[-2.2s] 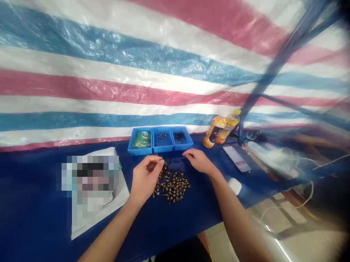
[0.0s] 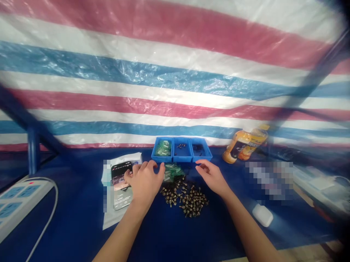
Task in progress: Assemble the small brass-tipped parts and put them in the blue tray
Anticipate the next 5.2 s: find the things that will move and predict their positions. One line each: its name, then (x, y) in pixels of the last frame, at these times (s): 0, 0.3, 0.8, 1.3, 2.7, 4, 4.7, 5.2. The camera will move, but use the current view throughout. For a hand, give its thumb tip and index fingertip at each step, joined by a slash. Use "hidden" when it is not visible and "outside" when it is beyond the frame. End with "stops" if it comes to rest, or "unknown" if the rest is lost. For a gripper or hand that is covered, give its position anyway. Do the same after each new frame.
left hand: (163, 164)/(157, 169) (168, 166)/(167, 167) (181, 176)/(184, 176) (176, 172)/(179, 172) (173, 169)/(172, 171) (184, 176)/(184, 181) (180, 172)/(181, 174) (176, 171)/(178, 173)
right hand: (197, 167)/(196, 164) (189, 180)/(188, 175) (191, 179)/(189, 181) (192, 177)/(188, 180) (202, 162)/(203, 156) (188, 176)/(187, 175) (199, 162)/(201, 156) (189, 170)/(190, 172)

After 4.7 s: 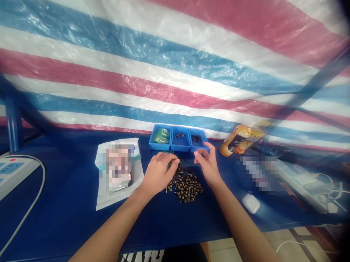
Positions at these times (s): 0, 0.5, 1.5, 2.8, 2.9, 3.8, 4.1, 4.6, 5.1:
right hand: (197, 152)/(199, 147) (185, 160)/(186, 161) (186, 158)/(186, 168) (179, 168)/(178, 161) (179, 166)/(177, 162) (183, 164)/(182, 162) (185, 162)/(182, 163) (187, 157)/(186, 159) (192, 150)/(191, 146)

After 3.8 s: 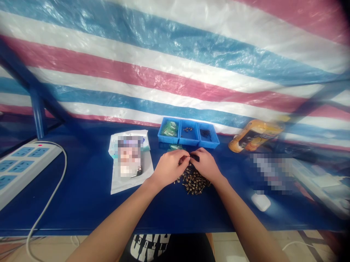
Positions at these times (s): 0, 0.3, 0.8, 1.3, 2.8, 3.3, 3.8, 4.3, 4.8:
left hand: (187, 158)/(190, 159) (187, 159)/(190, 159) (186, 156)/(187, 157) (185, 156)/(187, 156) (189, 160)/(193, 155) (186, 157)/(190, 154) (187, 155)/(189, 153) (188, 155)/(187, 155) (179, 146)/(179, 150)
right hand: (191, 157)/(189, 155) (193, 156)/(190, 157) (196, 151)/(194, 152) (201, 144)/(199, 140) (193, 154)/(192, 158) (191, 155)/(189, 158) (192, 153)/(190, 154) (193, 152)/(194, 158) (198, 149)/(195, 144)

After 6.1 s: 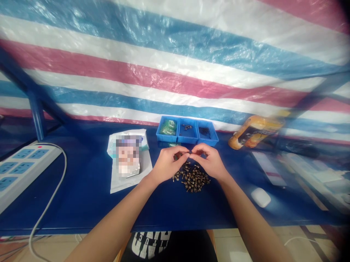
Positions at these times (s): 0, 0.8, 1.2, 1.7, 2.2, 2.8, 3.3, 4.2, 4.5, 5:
small black brass-tipped part: (190, 153) (197, 149) hidden hidden hidden hidden hidden hidden hidden hidden
left hand: (189, 155)/(190, 153) (187, 153)/(188, 149) (188, 153)/(188, 151) (183, 149)/(184, 151) stops
right hand: (190, 156)/(192, 154) (198, 146)/(198, 154) (209, 139)/(212, 135) (186, 162)/(184, 155) (189, 157)/(186, 152) (188, 159)/(192, 161) (191, 161)/(191, 160) (196, 157)/(193, 157) (198, 156)/(194, 157) (198, 154)/(195, 155)

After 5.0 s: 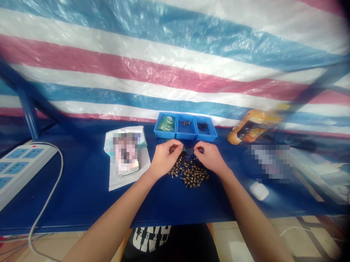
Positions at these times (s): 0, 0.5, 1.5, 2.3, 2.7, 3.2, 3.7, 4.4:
small black brass-tipped part: (194, 150) (188, 149) (187, 148) (193, 144) hidden hidden hidden hidden
left hand: (183, 147)/(184, 149) (188, 152)/(188, 150) (186, 149)/(186, 149) (180, 144)/(180, 146) stops
right hand: (196, 150)/(194, 151) (190, 150)/(188, 151) (188, 148)/(187, 151) (195, 140)/(200, 156) (201, 137)/(201, 141) (193, 155)/(193, 156) stops

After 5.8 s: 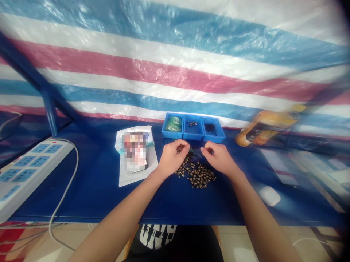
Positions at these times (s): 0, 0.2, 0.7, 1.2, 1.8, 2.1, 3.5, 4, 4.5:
left hand: (189, 146)/(190, 150) (189, 146)/(190, 149) (190, 147)/(191, 149) (195, 153)/(195, 151) (193, 150)/(193, 149) (191, 147)/(191, 149) (194, 154)/(196, 151) (194, 152)/(194, 151) (195, 151)/(193, 151)
right hand: (203, 149)/(208, 155) (203, 150)/(209, 157) (202, 148)/(204, 153) (198, 150)/(197, 153) (199, 147)/(203, 159) (203, 142)/(203, 133) (196, 151)/(197, 151) (198, 149)/(194, 144) (197, 150)/(195, 150)

